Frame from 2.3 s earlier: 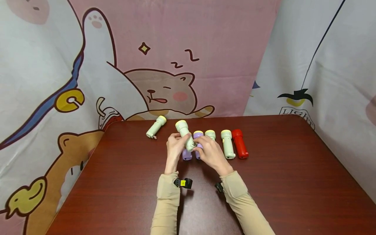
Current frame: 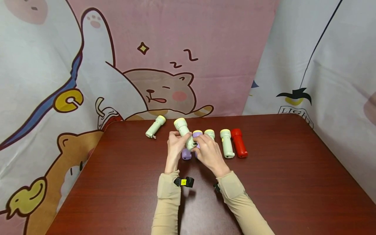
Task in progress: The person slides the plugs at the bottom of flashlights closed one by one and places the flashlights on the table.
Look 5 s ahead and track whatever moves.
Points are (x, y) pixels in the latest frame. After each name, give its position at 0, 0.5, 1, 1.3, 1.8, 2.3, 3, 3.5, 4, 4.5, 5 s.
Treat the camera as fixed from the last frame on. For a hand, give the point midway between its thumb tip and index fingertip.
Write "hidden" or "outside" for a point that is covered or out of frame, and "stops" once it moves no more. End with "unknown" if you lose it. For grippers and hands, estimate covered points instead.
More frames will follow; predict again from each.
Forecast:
pale green flashlight: (184, 133) (184, 134) (176, 134) (173, 137) (172, 144) (173, 145) stops
left hand: (188, 134) (187, 135) (179, 134) (175, 137) (175, 145) (176, 147) (163, 130) (158, 124) (156, 127) stops
right hand: (195, 145) (193, 146) (197, 148) (199, 150) stops

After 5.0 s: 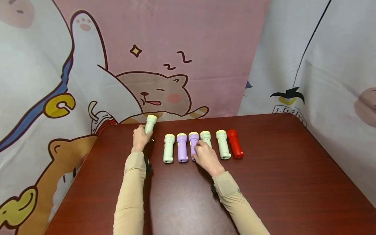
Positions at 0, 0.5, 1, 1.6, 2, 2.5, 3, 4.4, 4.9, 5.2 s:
pale green flashlight: (149, 128) (153, 126) (159, 130) (169, 132) (175, 133) (178, 133) stops
left hand: (149, 129) (154, 129) (160, 132) (170, 135) (176, 136) (180, 136) stops
right hand: (196, 154) (196, 154) (196, 154) (192, 149) (186, 146) stops

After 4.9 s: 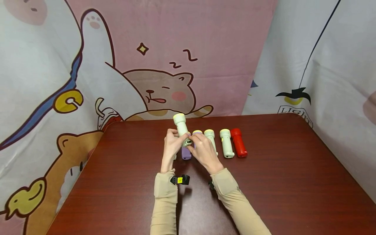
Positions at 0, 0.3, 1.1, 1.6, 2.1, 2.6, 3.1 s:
pale green flashlight: (183, 129) (183, 129) (173, 129) (159, 138) (159, 145) stops
left hand: (185, 133) (186, 133) (174, 132) (161, 141) (161, 149) stops
right hand: (190, 143) (190, 144) (203, 141) (213, 146) stops

